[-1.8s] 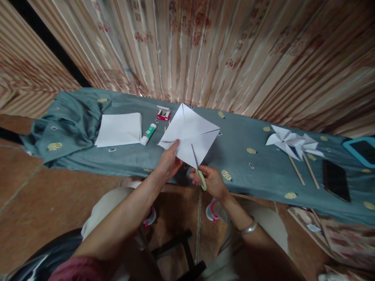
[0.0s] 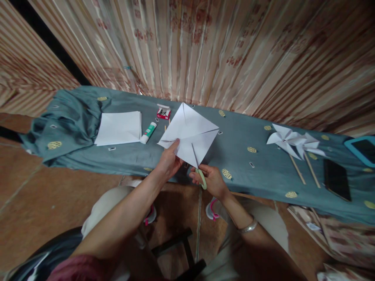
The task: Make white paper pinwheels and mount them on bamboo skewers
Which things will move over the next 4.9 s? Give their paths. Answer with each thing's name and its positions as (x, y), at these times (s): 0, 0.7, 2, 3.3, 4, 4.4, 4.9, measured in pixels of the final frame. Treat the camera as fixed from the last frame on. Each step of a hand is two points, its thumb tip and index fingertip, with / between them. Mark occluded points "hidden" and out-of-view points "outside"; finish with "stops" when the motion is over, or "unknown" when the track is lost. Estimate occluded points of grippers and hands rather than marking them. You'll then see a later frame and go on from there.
white paper square with diagonal cuts: (189, 133) (189, 133) (191, 134) (181, 130) (199, 143) stops
scissors with light green handles: (199, 169) (200, 168) (201, 168) (229, 160) (235, 153) (239, 148) (239, 148)
left hand: (179, 140)/(182, 135) (180, 140)/(182, 134) (183, 139)/(183, 135) (174, 134)/(175, 129) (191, 142)/(190, 140) (194, 153)/(183, 131) (199, 164)/(203, 160)
right hand: (188, 174)/(190, 174) (188, 174)/(191, 175) (190, 173)/(192, 176) (218, 168)/(226, 159) (220, 141)/(215, 138) (213, 142)/(214, 135) (215, 145)/(212, 137)

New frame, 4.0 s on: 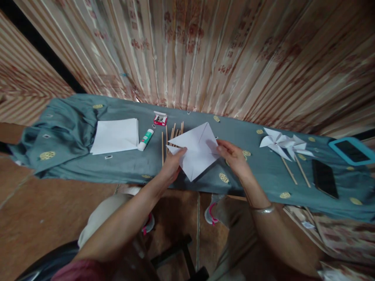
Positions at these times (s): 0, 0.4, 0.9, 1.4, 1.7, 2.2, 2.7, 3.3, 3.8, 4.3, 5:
green and white glue stick: (146, 138) (146, 138) (146, 138) (146, 138) (145, 138) (171, 131) (218, 139) (217, 147) (213, 149) (205, 143) (203, 142)
white glue stick cap: (141, 147) (141, 147) (141, 147) (141, 147) (140, 147) (163, 139) (208, 143) (216, 157) hidden hidden hidden
left hand: (188, 149)/(187, 147) (192, 159)/(180, 138) (196, 169)/(201, 165) (197, 170)/(198, 164) (194, 171)/(199, 162) (195, 169)/(198, 164) (200, 166)/(200, 158) (201, 164)/(201, 158) (200, 165)/(201, 157) stops
right hand: (216, 147)/(211, 143) (209, 147)/(210, 140) (211, 150)/(209, 142) (182, 141)/(178, 136) (151, 144)/(146, 141) (164, 133)/(166, 130) (214, 137)/(215, 138) (218, 141)/(214, 145) (214, 151)/(218, 150) (202, 143)/(204, 141) (198, 145)/(201, 144)

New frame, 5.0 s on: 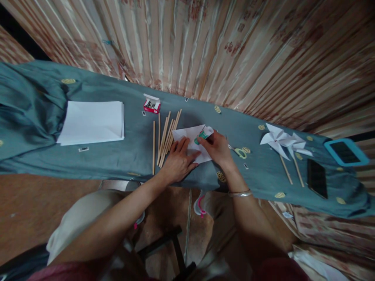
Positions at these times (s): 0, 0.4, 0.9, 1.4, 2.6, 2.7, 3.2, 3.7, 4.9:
green and white glue stick: (202, 137) (216, 136) (209, 141) (226, 135) (217, 138) (215, 137) (204, 138) (201, 137) (208, 134)
white glue stick cap: hidden (201, 139) (196, 148) (190, 149) hidden hidden hidden hidden hidden
left hand: (198, 165)/(200, 154) (196, 157)/(198, 154) (203, 150)/(200, 150) (195, 157)/(191, 148) (196, 158)/(197, 154) (196, 158)/(196, 154) (194, 157)/(193, 154) stops
right hand: (196, 140)/(199, 139) (214, 135)/(212, 134) (207, 139)/(206, 141) (226, 130)/(227, 136) (219, 128)/(213, 136) (214, 130)/(211, 136) (197, 142)/(198, 142) (194, 142)/(196, 141) (203, 134)/(204, 137)

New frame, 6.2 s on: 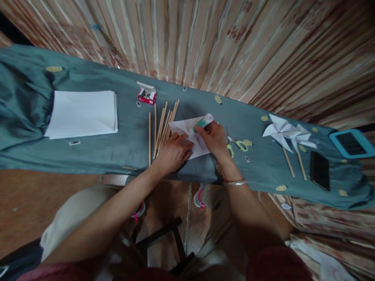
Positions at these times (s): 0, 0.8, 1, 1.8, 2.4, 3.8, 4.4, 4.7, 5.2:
green and white glue stick: (203, 123) (205, 122) (205, 127) (210, 123) hidden (197, 133) (191, 131) (189, 129) (143, 121)
white glue stick cap: hidden hidden hidden hidden hidden (180, 136) (176, 133) (172, 133) (131, 124)
left hand: (192, 151)/(191, 148) (191, 151)/(191, 147) (190, 152)/(192, 147) (190, 151)/(191, 148) (190, 152)/(191, 147) (178, 137)/(184, 129) (178, 136)/(184, 125) (179, 138)/(181, 127) (134, 128)/(134, 120)

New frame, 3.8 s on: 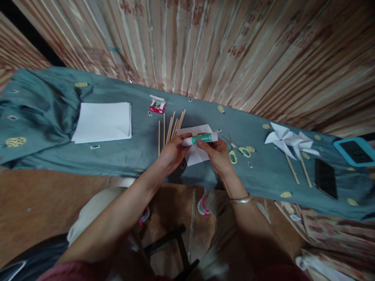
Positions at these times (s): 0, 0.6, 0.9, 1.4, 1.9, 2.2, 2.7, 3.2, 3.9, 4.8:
white paper square with diagonal cuts: (196, 148) (196, 148) (196, 148) (196, 148) (196, 148) (196, 148) (202, 139) stops
green and white glue stick: (203, 139) (197, 137) (195, 136) (154, 128) (151, 130) stops
white glue stick cap: (187, 141) (183, 139) (181, 139) (143, 131) (140, 134) stops
left hand: (186, 143)/(191, 136) (185, 142)/(190, 132) (186, 144)/(188, 133) (146, 135)/(146, 127) (169, 149)/(175, 140) (191, 166)/(196, 154) (199, 160)/(200, 159) (198, 160)/(199, 148) (198, 161)/(203, 156) (194, 158)/(202, 141)
right hand: (198, 141)/(199, 136) (189, 140)/(190, 137) (190, 136)/(190, 134) (200, 164)/(199, 154) (196, 164)/(194, 155) (196, 165)/(196, 156) (199, 162)/(196, 157) (205, 155)/(202, 156) stops

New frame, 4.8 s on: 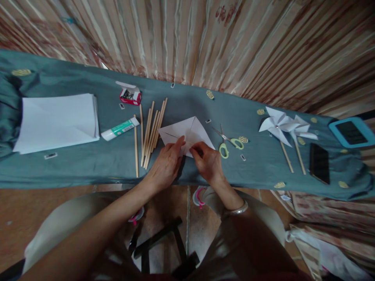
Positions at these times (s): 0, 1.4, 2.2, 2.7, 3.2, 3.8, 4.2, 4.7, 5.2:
white paper square with diagonal cuts: (187, 136) (187, 135) (187, 136) (187, 136) (179, 141) stops
left hand: (179, 158)/(186, 137) (181, 158)/(191, 138) (183, 160)/(184, 143) (180, 161)/(182, 144) (161, 153)/(173, 142) (158, 157)/(172, 147) (165, 159)/(177, 151) (164, 159)/(176, 146) (165, 159)/(175, 144)
right hand: (191, 149)/(190, 151) (191, 149)/(190, 151) (196, 146)/(196, 148) (208, 143)/(205, 135) (202, 156)/(192, 150) (194, 164)/(188, 159) (196, 165)/(188, 161) (190, 154)/(186, 156) (183, 149)/(180, 151)

